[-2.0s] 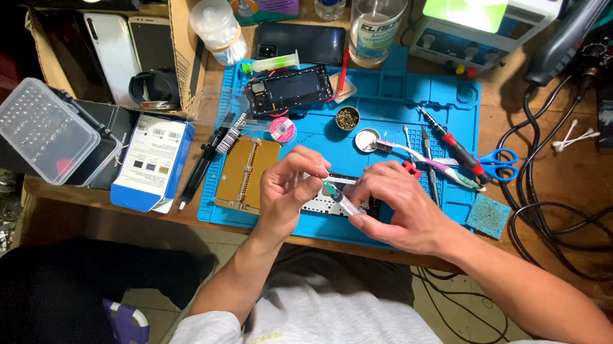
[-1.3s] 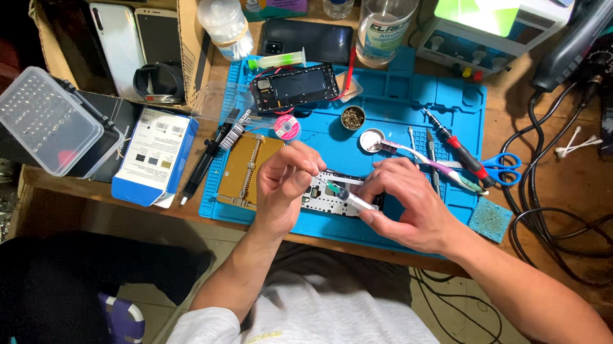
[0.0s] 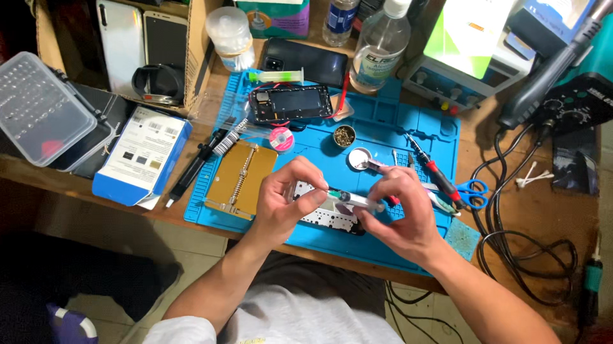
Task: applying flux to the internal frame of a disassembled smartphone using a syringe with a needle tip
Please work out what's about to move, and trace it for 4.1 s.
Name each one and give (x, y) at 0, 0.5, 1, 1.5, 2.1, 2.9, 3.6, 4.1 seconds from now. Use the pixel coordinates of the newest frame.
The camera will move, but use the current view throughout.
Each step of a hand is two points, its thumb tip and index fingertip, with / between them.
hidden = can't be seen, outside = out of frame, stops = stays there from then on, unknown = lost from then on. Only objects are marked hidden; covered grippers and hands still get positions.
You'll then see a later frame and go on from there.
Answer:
clear syringe with green needle hub: (358, 200) (350, 206) (346, 216) (354, 212) (362, 214) (354, 205) (368, 200) (369, 202)
left hand: (326, 195)/(322, 189) (317, 185)/(318, 184) (320, 188)/(322, 188) (313, 184)/(319, 181) (314, 187)/(317, 181) (332, 200)/(307, 208) (342, 206)/(343, 166) (330, 204)/(345, 179)
right hand: (358, 208)/(370, 199) (353, 219)/(365, 218) (340, 244)/(354, 214) (354, 233)/(354, 225) (367, 233)/(363, 227) (356, 219)/(346, 195) (366, 206)/(359, 209) (364, 204)/(360, 206)

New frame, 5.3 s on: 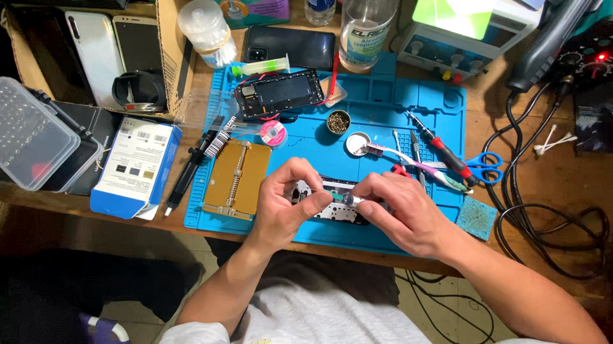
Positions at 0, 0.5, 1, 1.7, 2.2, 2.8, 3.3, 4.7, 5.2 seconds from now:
left hand: (332, 197)/(319, 189) (333, 203)/(322, 184) (332, 197)/(324, 188) (336, 203)/(325, 194) (338, 206)/(325, 196) (338, 204)/(315, 203) (339, 205)/(321, 191) (328, 195)/(322, 192) (341, 205)/(336, 193)
right hand: (359, 198)/(356, 205) (358, 202)/(356, 207) (358, 204)/(357, 205) (352, 212)/(355, 203) (350, 218)/(358, 200) (350, 217)/(358, 202) (349, 217)/(357, 200) (357, 204)/(363, 194) (359, 206)/(366, 192)

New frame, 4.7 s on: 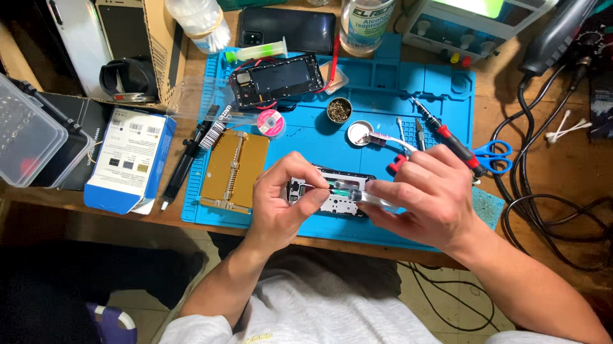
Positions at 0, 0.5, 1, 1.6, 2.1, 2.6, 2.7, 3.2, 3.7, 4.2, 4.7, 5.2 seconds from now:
clear syringe with green needle hub: (370, 198) (372, 199) (369, 198) (366, 196) (367, 193) (369, 192) (370, 189) (381, 177) (434, 152) (380, 186) (378, 190) (377, 191)
left hand: (329, 190)/(323, 186) (343, 200)/(337, 187) (345, 199)/(343, 187) (341, 196)/(338, 189) (349, 199)/(344, 183) (333, 186)/(330, 175) (332, 184)/(328, 173) (332, 185)/(323, 161) (278, 188)/(278, 192) (312, 183)/(291, 161) (312, 180)/(308, 185) (313, 183)/(307, 186)
right hand: (360, 198)/(366, 188) (362, 200)/(369, 186) (358, 207)/(357, 191) (350, 202)/(356, 191) (352, 196)/(359, 184) (363, 199)/(366, 181) (364, 196)/(370, 179) (371, 185)/(380, 169) (431, 156)/(439, 144) (371, 193)/(381, 180) (369, 199)/(381, 182) (365, 201)/(379, 184)

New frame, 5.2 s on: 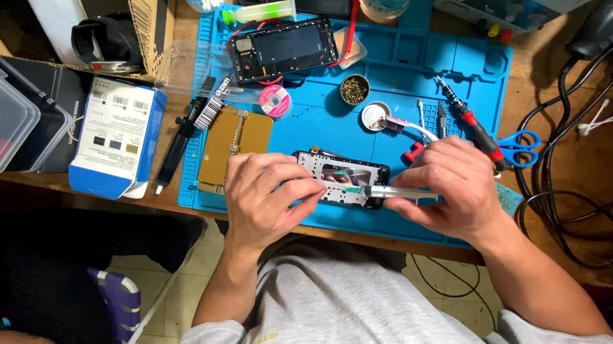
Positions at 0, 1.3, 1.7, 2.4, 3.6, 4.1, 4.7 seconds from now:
clear syringe with green needle hub: (397, 192) (391, 194) (388, 205) (383, 198) (397, 188) (407, 194) (404, 196)
left hand: (325, 178)/(320, 182) (320, 183)/(315, 188) (319, 181)/(311, 183) (311, 188)/(307, 191) (327, 202)/(315, 174) (350, 193)/(340, 184) (352, 197)/(340, 159)
right hand: (382, 201)/(398, 182) (382, 203)/(401, 178) (381, 211)/(402, 179) (375, 220)/(391, 193) (394, 197)/(399, 174) (404, 198)/(411, 180) (400, 200)/(406, 182)

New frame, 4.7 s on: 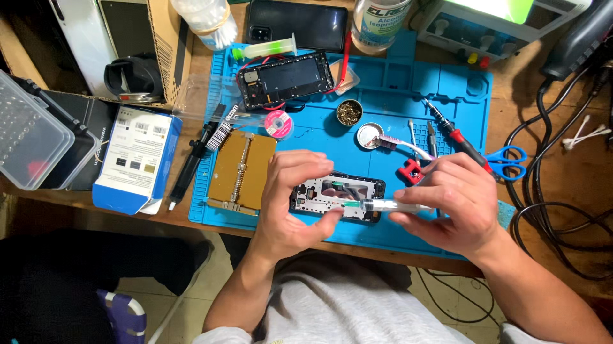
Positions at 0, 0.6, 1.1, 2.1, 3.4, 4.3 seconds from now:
clear syringe with green needle hub: (393, 205) (393, 206) (383, 204) (339, 201) (337, 211) (335, 196)
left hand: (344, 206)/(332, 171) (348, 212)/(337, 189) (344, 207)/(336, 202) (361, 198)/(349, 188) (374, 215)/(363, 200) (350, 208)/(335, 185)
right hand: (390, 210)/(394, 192) (389, 208)/(394, 193) (380, 209)/(384, 194) (391, 220)/(368, 181) (382, 204)/(383, 201) (387, 196)/(388, 203)

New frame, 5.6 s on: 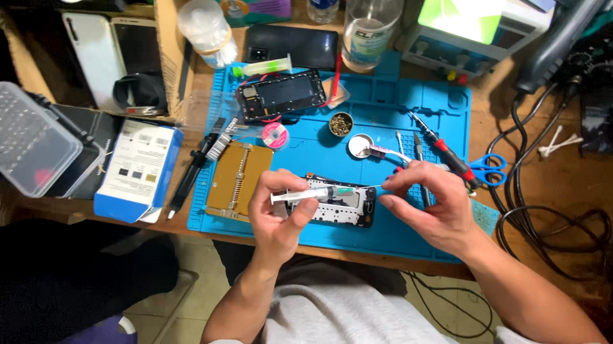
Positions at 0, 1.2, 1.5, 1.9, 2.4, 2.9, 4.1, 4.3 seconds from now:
clear syringe with green needle hub: (305, 195) (316, 203) (314, 205) (313, 205) (324, 208) (333, 205) stops
left hand: (314, 201)/(301, 189) (329, 208)/(311, 203) (328, 210)/(312, 203) (323, 211)/(309, 202) (329, 216)/(316, 202) (332, 214)/(318, 198) (319, 216)/(315, 198) (320, 217)/(314, 199)
right hand: (384, 194)/(382, 184) (389, 192)/(392, 181) (384, 195)/(384, 193) (386, 212)/(390, 205) (393, 205)/(394, 208) (399, 202)/(401, 205) (389, 215)/(399, 217) (389, 217)/(400, 217)

